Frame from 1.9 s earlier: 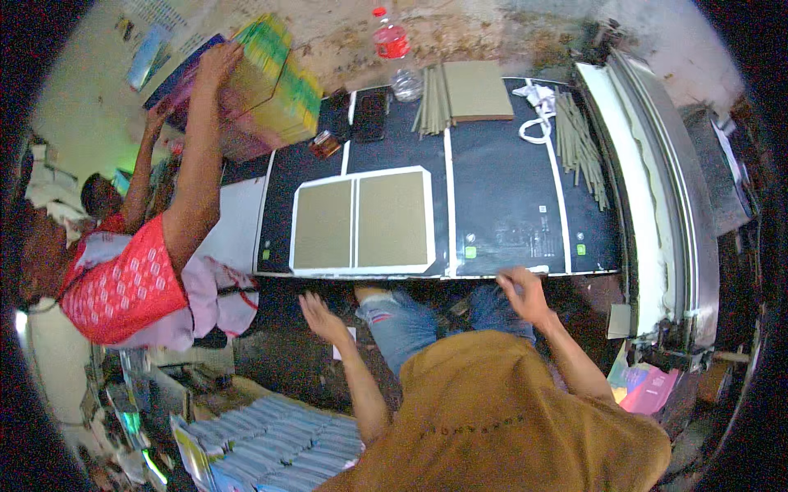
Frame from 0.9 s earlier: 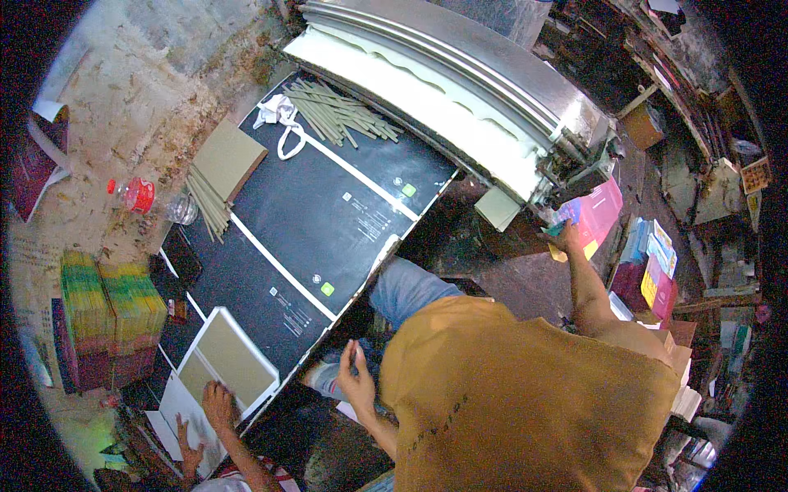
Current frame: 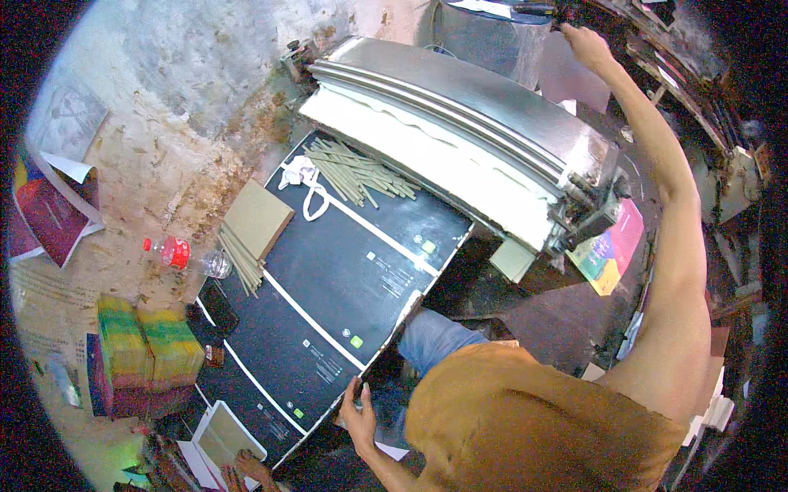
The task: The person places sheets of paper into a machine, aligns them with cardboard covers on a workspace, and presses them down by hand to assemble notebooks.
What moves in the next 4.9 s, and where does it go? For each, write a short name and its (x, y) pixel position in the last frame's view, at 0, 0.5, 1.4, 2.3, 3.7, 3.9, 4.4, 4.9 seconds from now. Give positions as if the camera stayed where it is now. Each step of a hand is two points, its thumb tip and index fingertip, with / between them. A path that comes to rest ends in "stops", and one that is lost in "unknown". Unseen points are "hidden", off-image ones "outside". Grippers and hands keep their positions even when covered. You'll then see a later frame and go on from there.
printed cover sheet with white back: (573, 76) (506, 51) (476, 93) (431, 137) (320, 317) (320, 303) stops
grey cardboard panel: (256, 218) (256, 218) (256, 218) (256, 218) (256, 218) (256, 218) (260, 212) (245, 229)
left hand: (365, 387)/(355, 379) (371, 419)/(364, 415) (423, 144)/(416, 146) (401, 172)/(408, 185) (302, 360)/(279, 349) (266, 257)/(251, 255) (286, 232)/(274, 232) (255, 240)/(254, 239)
right hand: (570, 36)/(563, 26) (501, 39)/(492, 33) (471, 109)/(456, 83) (383, 90)/(360, 84) (421, 293)/(399, 279) (427, 294)/(407, 277) (445, 305)/(433, 288) (425, 306)/(411, 287)

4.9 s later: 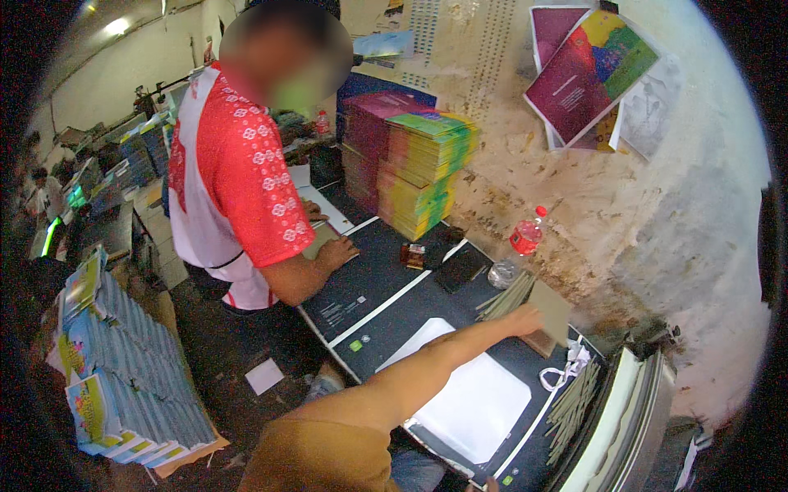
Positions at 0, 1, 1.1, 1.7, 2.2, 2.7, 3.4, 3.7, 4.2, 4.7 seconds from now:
grey cardboard panel: (545, 315) (434, 414) (439, 405) (450, 370) (444, 372) stops
left hand: (537, 326)/(537, 324) (387, 409)/(398, 390) (395, 400)/(403, 382) (424, 362)/(422, 349) (417, 363)/(415, 351) (415, 362)/(414, 349) (413, 360)/(411, 347) (413, 360)/(411, 347) (413, 361)/(411, 349) (455, 381)/(462, 357)
right hand: (469, 486)/(488, 477) (446, 449)/(452, 446) (451, 441)/(458, 439) (456, 399)/(470, 395) (449, 400)/(465, 398) (446, 400)/(472, 390) (445, 400)/(468, 392) (444, 399)/(468, 390) (443, 400)/(468, 391) (466, 434)/(496, 407)

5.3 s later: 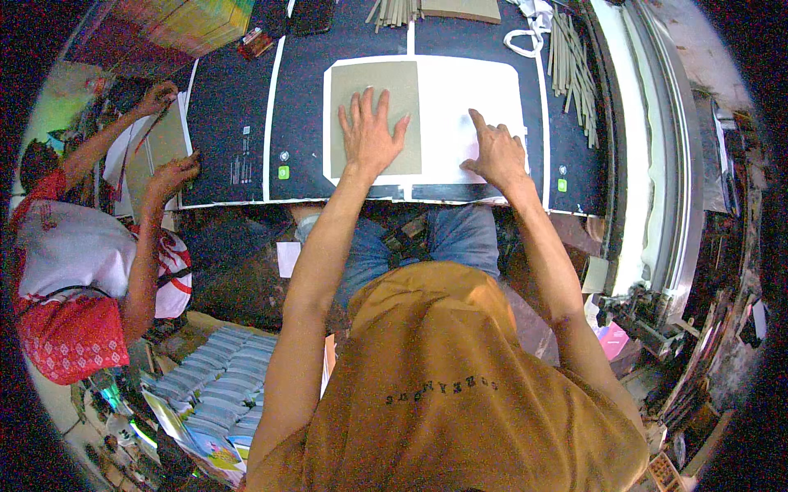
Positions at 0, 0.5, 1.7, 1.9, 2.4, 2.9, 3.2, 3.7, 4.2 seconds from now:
left hand: (405, 120)/(385, 91) (405, 120)/(384, 91) (404, 122)/(385, 93) (408, 121)/(387, 92) (409, 123)/(376, 96) (407, 125)/(375, 97) (390, 119)/(363, 97) (272, 268)/(271, 259) (307, 292)/(298, 283)
right hand: (468, 166)/(473, 111) (469, 166)/(475, 110) (468, 166)/(476, 110) (473, 167)/(479, 111) (473, 167)/(479, 110) (472, 167)/(478, 111) (472, 166)/(479, 109) (393, 142)/(376, 70) (387, 161)/(349, 91)

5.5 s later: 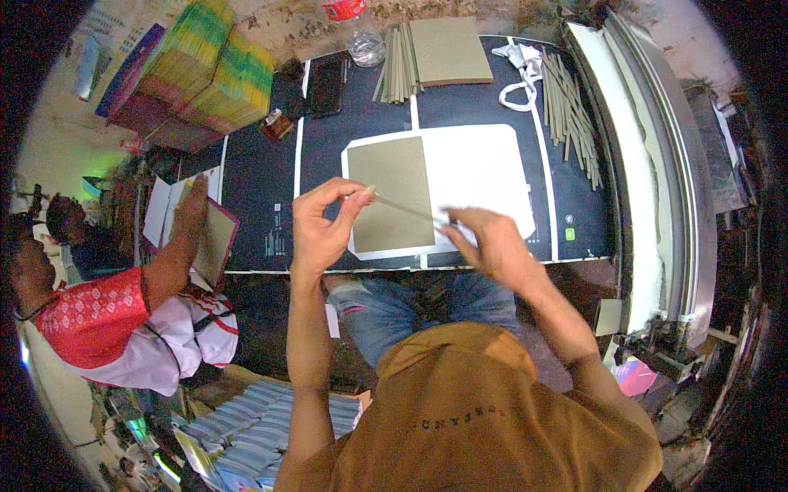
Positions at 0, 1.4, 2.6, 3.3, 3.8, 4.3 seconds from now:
thin cardboard spine strip: (408, 209) (436, 192) stops
left hand: (366, 188)/(365, 189) (441, 190)/(434, 156) (441, 190)/(434, 158) (449, 222)/(439, 165) (347, 224)/(330, 203) (328, 348)/(311, 337)
right hand: (450, 233)/(445, 213) (442, 240)/(439, 250) (445, 267)/(445, 255) (490, 255)/(492, 245) (442, 72)/(468, 49) (416, 77)/(424, 72)

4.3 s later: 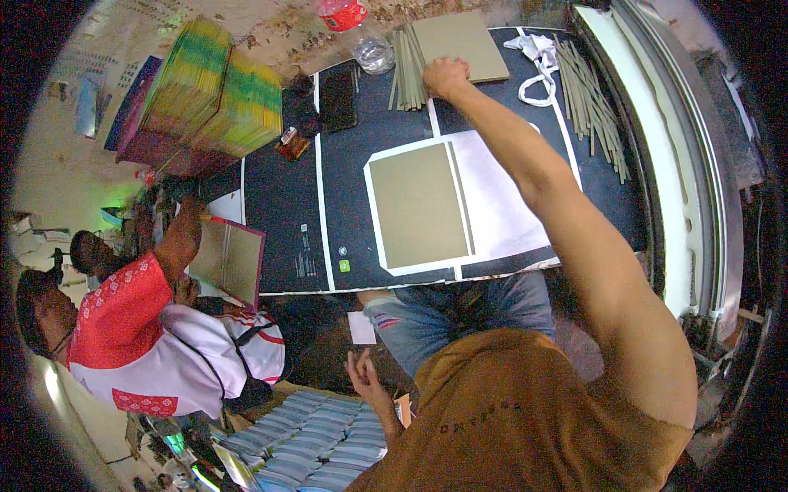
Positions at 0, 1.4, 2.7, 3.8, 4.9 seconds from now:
grey cardboard panel: (461, 47) (514, 182) (505, 189) stops
left hand: (366, 362)/(349, 351) (481, 217)/(469, 180) (479, 218)/(471, 184) (475, 219)/(468, 184) (470, 217)/(464, 181)
right hand: (430, 78)/(438, 72) (544, 175)/(555, 164) (518, 182)/(533, 154) (481, 183)/(497, 151) (476, 183)/(493, 150)

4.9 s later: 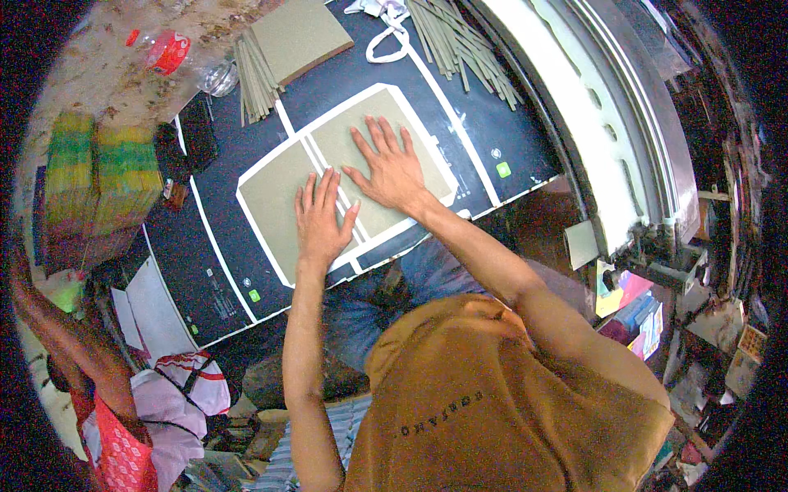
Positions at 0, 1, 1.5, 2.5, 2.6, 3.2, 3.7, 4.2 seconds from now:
printed cover sheet with white back: (345, 183) (345, 183) (345, 183) (345, 183) (345, 183) (345, 183) (350, 179) (336, 222)
grey cardboard panel: (293, 209) (293, 209) (293, 209) (293, 209) (293, 209) (293, 209) (306, 208) (309, 262)
grey cardboard panel: (379, 160) (379, 160) (379, 160) (379, 160) (379, 160) (379, 160) (391, 155) (370, 182)
thin cardboard spine strip: (336, 188) (336, 188) (336, 188) (336, 188) (336, 188) (336, 188) (347, 183) (337, 224)
left hand: (355, 206)/(335, 172) (365, 218)/(333, 176) (366, 217)/(334, 175) (364, 213)/(321, 147) (364, 212)/(318, 146) (270, 233)/(225, 213) (305, 381)/(315, 352) (287, 270)/(283, 248)
right hand: (348, 169)/(355, 128) (358, 163)/(363, 121) (358, 161)/(362, 120) (358, 161)/(363, 120) (357, 162)/(363, 120) (356, 157)/(365, 115) (271, 172)/(264, 149) (388, 196)/(376, 172)

